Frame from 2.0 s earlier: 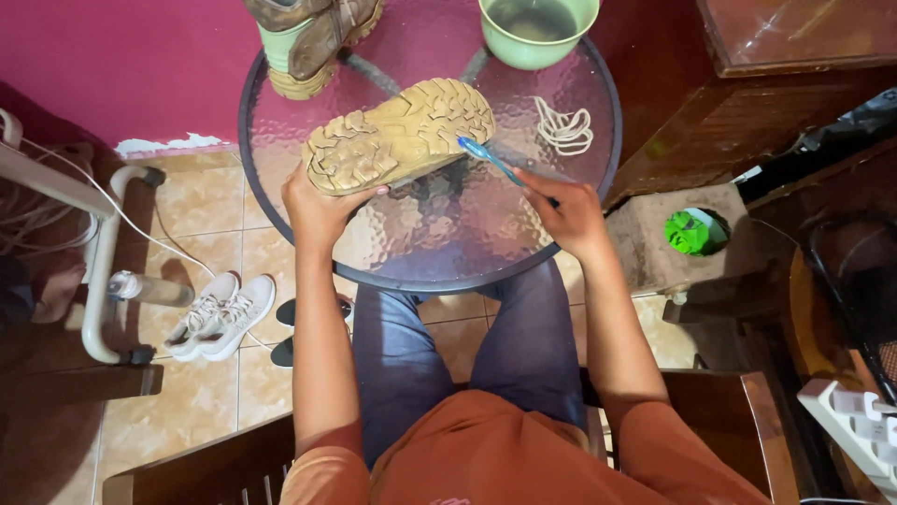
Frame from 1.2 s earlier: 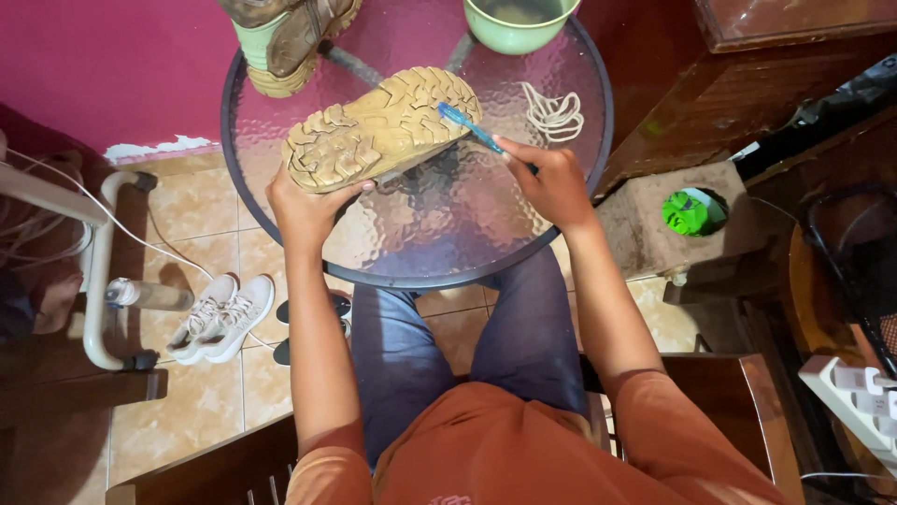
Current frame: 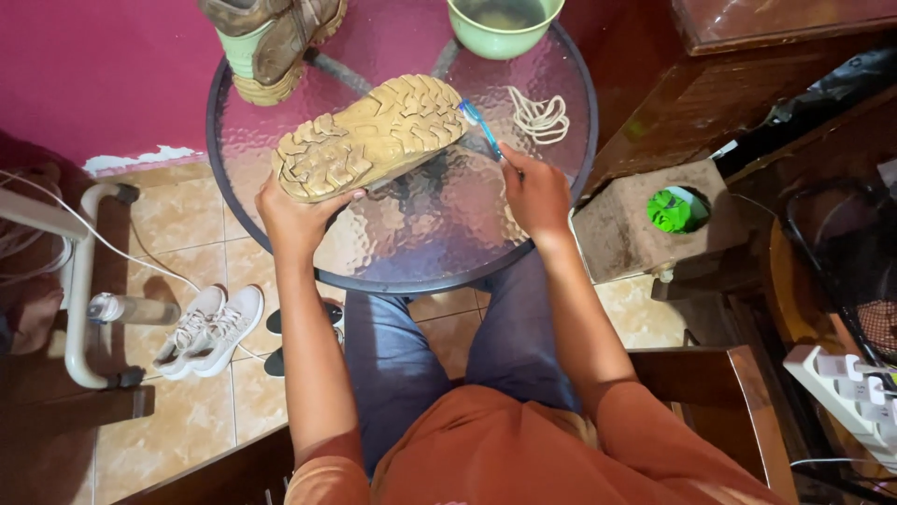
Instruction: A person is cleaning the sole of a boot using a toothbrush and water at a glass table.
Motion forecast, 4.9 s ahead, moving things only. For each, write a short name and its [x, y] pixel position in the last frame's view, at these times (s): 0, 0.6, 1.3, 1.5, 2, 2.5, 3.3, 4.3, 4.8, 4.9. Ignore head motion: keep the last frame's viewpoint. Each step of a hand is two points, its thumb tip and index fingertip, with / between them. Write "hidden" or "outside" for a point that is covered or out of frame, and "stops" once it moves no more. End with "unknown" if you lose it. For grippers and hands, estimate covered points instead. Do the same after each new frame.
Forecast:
blue toothbrush: [486, 133] [505, 167] [487, 162] [473, 134] [491, 170] [486, 166] [452, 115] [464, 141] [461, 143] [457, 135]
left hand: [359, 194]/[302, 151] [337, 186]/[289, 134] [334, 192]/[294, 145] [338, 196]/[297, 149] [337, 189]/[290, 143] [340, 193]/[292, 147] [340, 195]/[292, 150] stops
right hand: [503, 165]/[497, 144] [525, 195]/[518, 173] [510, 199]/[503, 178] [490, 166]/[483, 145] [510, 213]/[502, 190] [506, 203]/[497, 183] [470, 144]/[461, 126] [485, 179]/[477, 153] [488, 183]/[478, 160] [482, 173]/[470, 149]

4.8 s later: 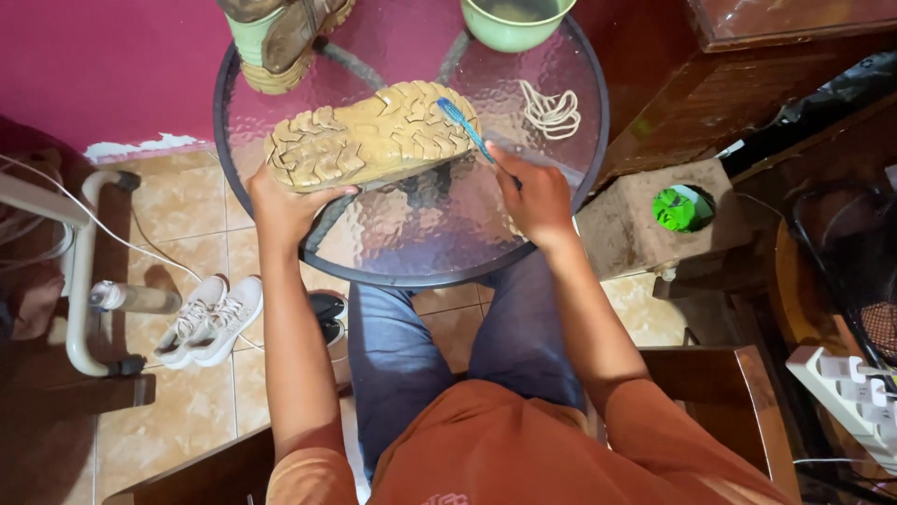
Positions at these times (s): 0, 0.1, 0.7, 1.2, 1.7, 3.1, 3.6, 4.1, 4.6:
blue toothbrush: [474, 135] [470, 126] [470, 136] [457, 124] [426, 96] [427, 145] [431, 141] [415, 130] [418, 122]
left hand: [356, 188]/[305, 139] [356, 189]/[305, 140] [356, 187]/[305, 140] [355, 186]/[304, 143] [356, 186]/[303, 142] [358, 189]/[300, 152] [357, 187]/[301, 153] stops
right hand: [500, 176]/[490, 152] [494, 165]/[482, 141] [489, 174]/[481, 151] [486, 162]/[472, 137] [451, 129]/[437, 110] [460, 187]/[446, 162] [459, 177]/[444, 153] [443, 167]/[429, 151] [442, 147]/[424, 129]

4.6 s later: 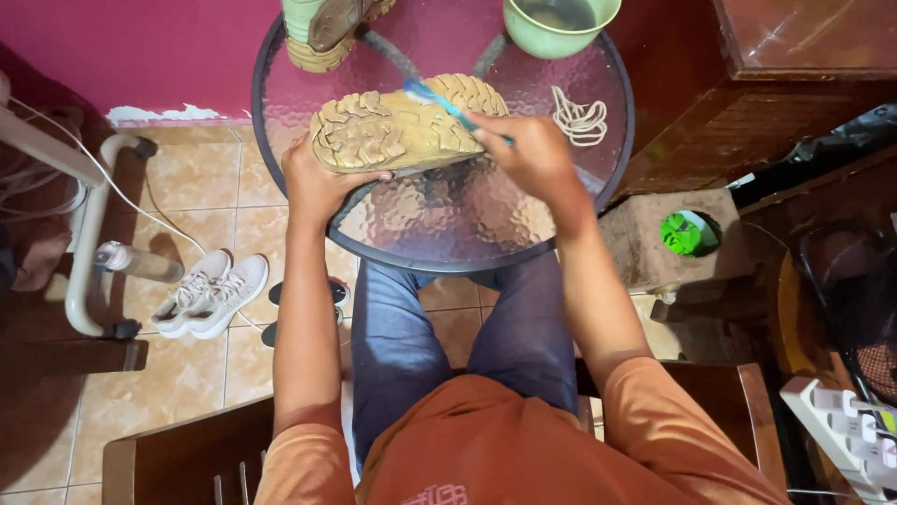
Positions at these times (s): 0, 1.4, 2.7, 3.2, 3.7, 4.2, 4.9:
brown unlaced boot with tan sole: [404, 126] [403, 119] [389, 104] [385, 107] [398, 110] [404, 110] [408, 112]
blue toothbrush: [455, 112] [432, 141] [540, 139] [523, 144] [413, 197] [414, 201] [403, 218]
left hand: [390, 174]/[339, 136] [387, 170]/[336, 127] [339, 162]/[359, 136] [368, 133]/[288, 103] [362, 126]/[311, 99] stops
right hand: [476, 138]/[461, 120] [469, 179]/[454, 157] [550, 181]/[545, 172] [538, 188]/[532, 178] [444, 221]/[445, 208] [446, 231]/[449, 216] [436, 236]/[436, 225]

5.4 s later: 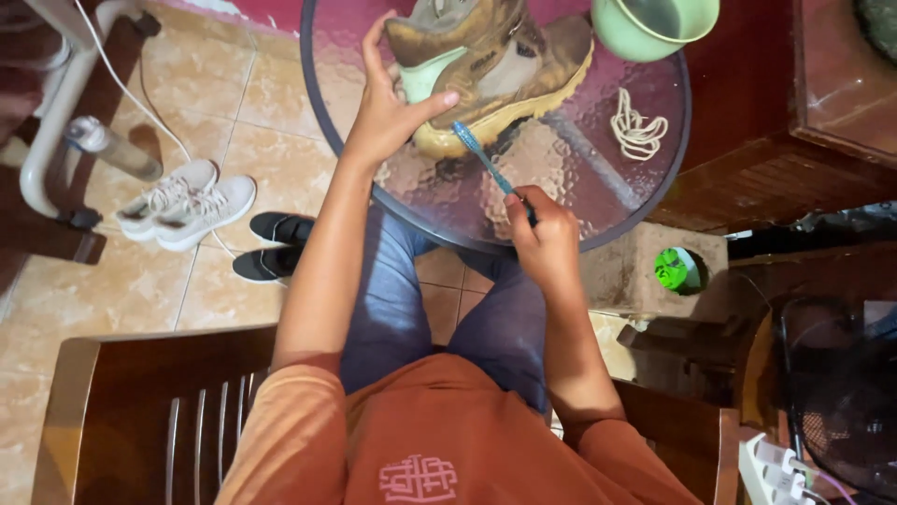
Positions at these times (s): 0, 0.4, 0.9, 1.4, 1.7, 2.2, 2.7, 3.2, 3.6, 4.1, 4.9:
brown unlaced boot with tan sole: [488, 70] [487, 66] [485, 69] [476, 57] [477, 53] [479, 53] [474, 57] [477, 58] stops
blue toothbrush: [489, 166] [527, 142] [520, 143] [686, 22] [696, 12] [719, 54] [641, 110] [513, 136] [546, 114] [520, 122] [500, 141]
left hand: [455, 94]/[395, 15] [443, 79]/[392, 25] [447, 88]/[392, 26] [435, 74]/[376, 25] [438, 72]/[377, 29] [442, 77]/[389, 27] [452, 67]/[376, 26] [438, 79]/[374, 34] stops
right hand: [513, 199]/[511, 201] [542, 183]/[535, 198] [541, 184]/[539, 175] [701, 40]/[706, 50] [723, 19]/[723, 14] [736, 61]/[731, 71] [646, 150]/[636, 162] [542, 159]/[540, 165] [554, 153]/[548, 163] [532, 161]/[532, 170] [517, 173]/[514, 177]

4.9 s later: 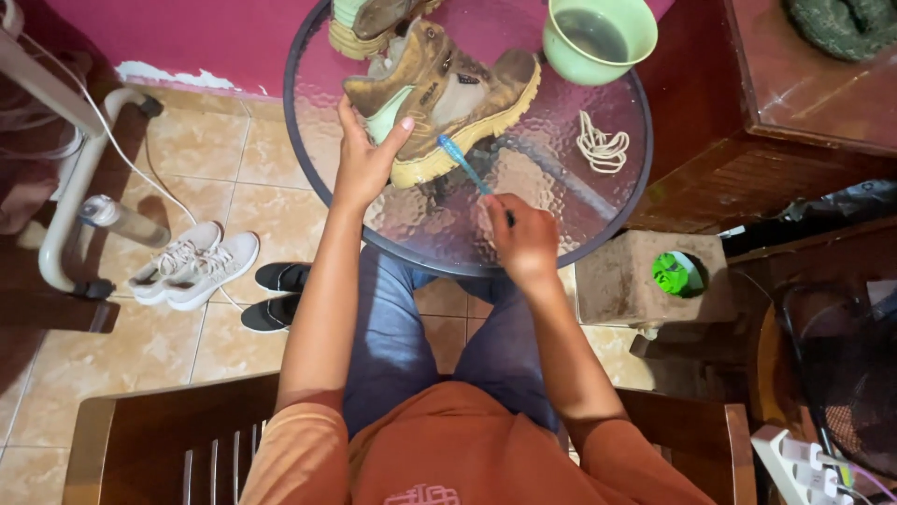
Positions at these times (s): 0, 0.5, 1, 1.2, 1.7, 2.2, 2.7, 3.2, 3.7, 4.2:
blue toothbrush: [471, 173] [446, 179] [493, 155] [469, 178] [527, 138] [555, 127] [561, 140] [545, 146] [555, 130] [564, 133]
left hand: [406, 120]/[351, 91] [410, 120]/[348, 89] [408, 120]/[358, 86] [417, 129]/[356, 90] [425, 130]/[357, 82] [403, 139]/[349, 90] [403, 113]/[366, 46] [397, 112]/[366, 42] stops
right hand: [490, 199]/[489, 203] [468, 203]/[475, 210] [515, 188]/[507, 190] [488, 203]/[488, 213] [537, 174]/[540, 186] [560, 154]/[558, 171] [561, 177]/[557, 188] [556, 172]/[553, 182] [562, 158]/[559, 172] [571, 163]/[564, 181]

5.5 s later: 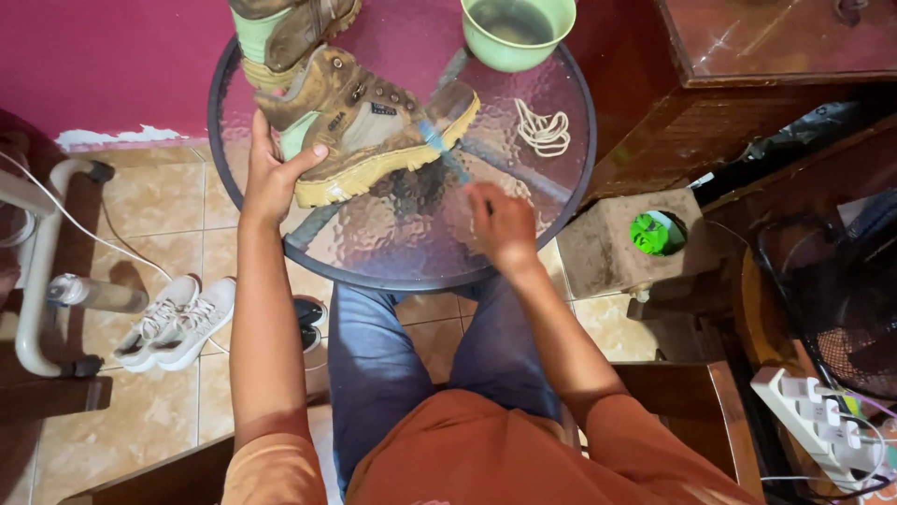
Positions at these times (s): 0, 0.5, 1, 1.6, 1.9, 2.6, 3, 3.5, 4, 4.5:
brown unlaced boot with tan sole: [362, 126] [365, 126] [365, 124] [358, 125] [354, 122] [359, 122] [356, 141] [340, 169] [358, 170] [361, 175]
blue toothbrush: [450, 159] [473, 152] [455, 161] [448, 150] [444, 149] [393, 204] [457, 163] [472, 166] [434, 219] [415, 236]
left hand: [316, 148]/[268, 94] [323, 150]/[273, 97] [326, 150]/[275, 102] [328, 158]/[263, 121] [322, 149]/[253, 121] [326, 156]/[254, 123] [323, 156]/[277, 135] [346, 138]/[320, 152] [336, 127]/[312, 157] [336, 135]/[318, 163]
right hand: [469, 191]/[471, 199] [484, 184]/[485, 190] [469, 190]/[470, 197] [461, 180]/[464, 191] [461, 180]/[461, 196] [418, 224]/[427, 230] [471, 199]/[458, 211] [483, 203]/[467, 214] [457, 248]/[452, 252] [441, 265]/[441, 265]

